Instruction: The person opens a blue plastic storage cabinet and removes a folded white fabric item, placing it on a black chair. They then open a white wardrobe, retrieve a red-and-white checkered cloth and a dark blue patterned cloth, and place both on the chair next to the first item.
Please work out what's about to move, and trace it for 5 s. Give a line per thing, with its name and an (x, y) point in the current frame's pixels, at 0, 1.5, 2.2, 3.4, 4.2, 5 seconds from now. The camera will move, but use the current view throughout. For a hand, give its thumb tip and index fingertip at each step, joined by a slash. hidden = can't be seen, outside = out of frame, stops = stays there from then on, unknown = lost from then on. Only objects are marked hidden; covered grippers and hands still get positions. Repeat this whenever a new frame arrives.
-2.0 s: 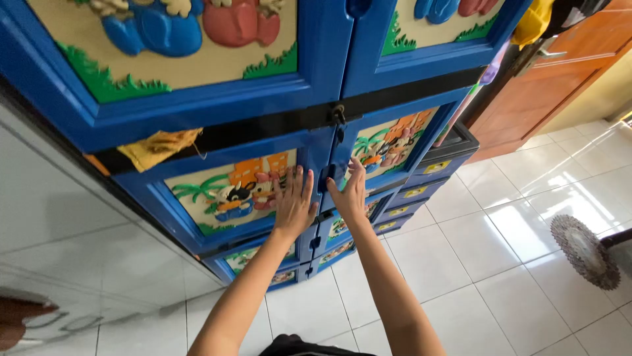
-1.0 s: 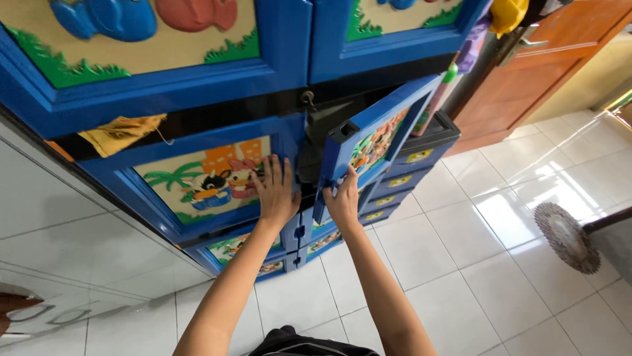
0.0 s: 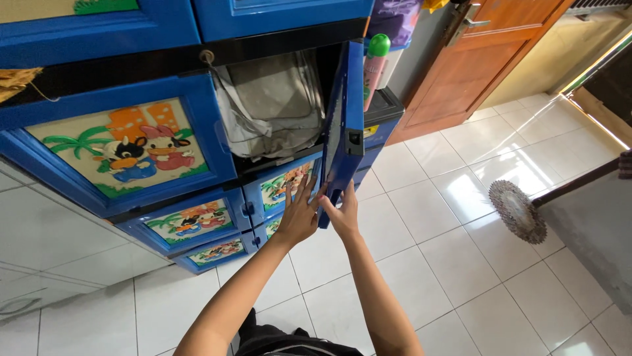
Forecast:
blue plastic cabinet door with cartoon panel: (342, 124) (375, 123) (364, 113) (374, 145) stops
white and beige fabric bag: (271, 104) (271, 104) (271, 104) (271, 104) (231, 93) (231, 103)
left hand: (312, 214)/(325, 182) (305, 200)/(296, 170) (276, 183)/(261, 156) (262, 156)/(237, 130) (259, 151)/(233, 125) (253, 151)/(234, 131)
right hand: (321, 195)/(337, 172) (378, 184)/(401, 172) (333, 159)/(349, 143) (299, 140)/(326, 129) (296, 137)/(330, 134) (299, 143)/(305, 144)

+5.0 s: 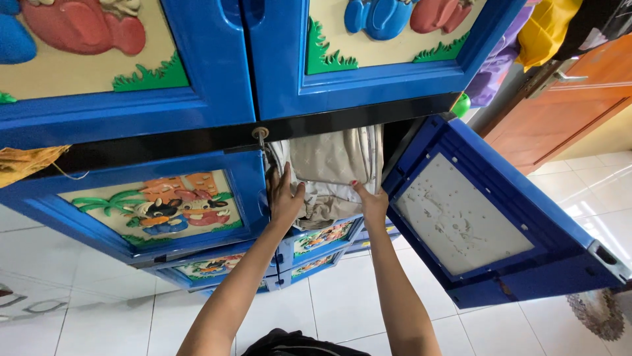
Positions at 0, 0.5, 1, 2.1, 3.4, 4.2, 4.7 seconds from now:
white and beige fabric bag: (327, 173) (326, 177) (333, 193) (306, 251) outside outside (418, 339)
left hand: (303, 184)/(287, 162) (303, 193)/(291, 170) (309, 209)/(297, 185) (285, 248)/(285, 227) (309, 316)/(305, 295) (348, 314)/(350, 295) (369, 303)/(370, 290)
right hand: (354, 181)/(359, 182) (357, 189)/(363, 187) (366, 203)/(374, 201) (365, 245)/(374, 244) outside outside outside

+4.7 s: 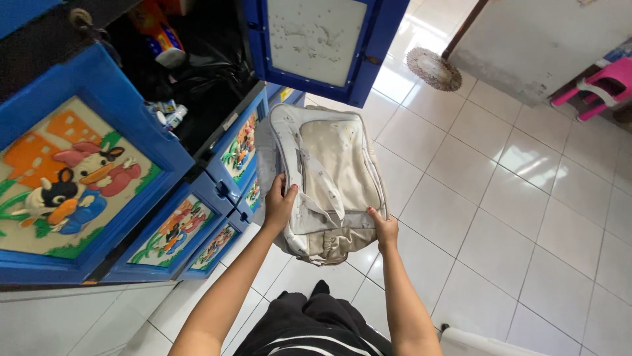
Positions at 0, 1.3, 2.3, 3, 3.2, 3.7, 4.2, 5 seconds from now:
white and beige fabric bag: (325, 182) (321, 164) (336, 168) (342, 185) (348, 193) (358, 241) (349, 296) (358, 349)
left hand: (295, 185)/(291, 174) (334, 153)/(335, 144) (348, 147)/(359, 147) (360, 160)/(371, 165) (361, 167)/(373, 174) (370, 208)/(378, 213) (370, 270)/(377, 275) (390, 333)/(397, 339)
right hand: (369, 208)/(370, 210) (364, 190)/(366, 186) (383, 166)/(395, 151) (383, 195)/(390, 192) (383, 206)/(389, 206) (376, 254)/(382, 257) (361, 322)/(367, 327) outside

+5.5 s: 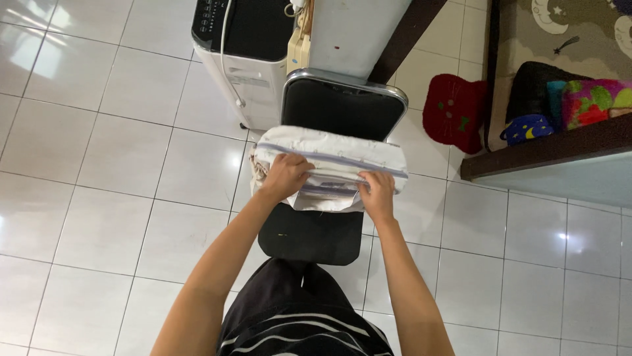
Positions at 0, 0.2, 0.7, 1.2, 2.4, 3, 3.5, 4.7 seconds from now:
white and beige fabric bag: (329, 168) (326, 180) (325, 180) (314, 176) (314, 176) (314, 176) (314, 176) hidden
left hand: (308, 172)/(312, 167) (304, 183)/(309, 176) (306, 191)/(308, 169) (303, 205)/(302, 181) (198, 285)/(178, 268) outside/(61, 355) outside outside
right hand: (357, 183)/(359, 174) (352, 191)/(353, 183) (352, 193)/(354, 179) (345, 200)/(347, 184) (226, 261)/(216, 251) (105, 327)/(88, 324) outside outside

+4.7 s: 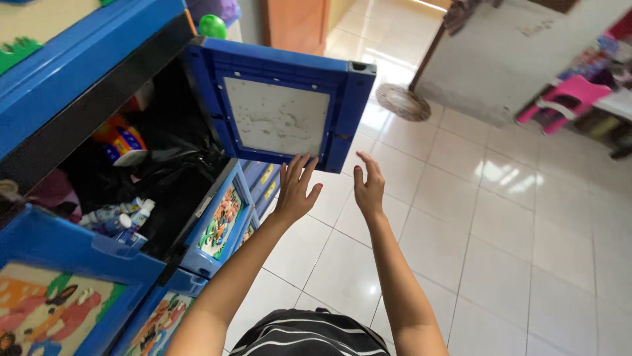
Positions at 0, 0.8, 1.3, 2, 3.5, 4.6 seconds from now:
blue plastic cabinet door with cartoon panel: (278, 117) (284, 121) (264, 143) (203, 220) (112, 234) (135, 214)
left hand: (321, 185)/(315, 158) (320, 184)/(308, 160) (302, 202)/(286, 178) (237, 275)/(202, 260) (44, 325)/outside (63, 303)/(21, 296)
right hand: (357, 164)/(359, 151) (357, 134)/(363, 113) (339, 157)/(334, 140) (234, 280)/(220, 243) (20, 311)/outside (48, 278)/(23, 256)

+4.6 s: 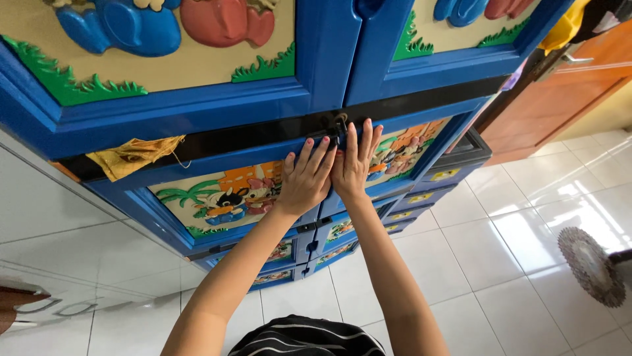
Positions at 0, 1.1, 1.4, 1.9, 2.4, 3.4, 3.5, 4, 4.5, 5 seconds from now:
blue plastic cabinet door with cartoon panel: (403, 150) (419, 159) (419, 159) (419, 159) (419, 159) hidden hidden hidden hidden hidden
left hand: (329, 169)/(333, 145) (404, 235)/(414, 207) (429, 250)/(442, 220) (469, 275)/(488, 247) (502, 289)/(525, 266) outside outside outside outside outside
right hand: (339, 148)/(352, 125) (424, 226)/(440, 206) (450, 246)/(466, 228) (497, 280)/(513, 267) (542, 301)/(559, 293) outside outside outside outside outside

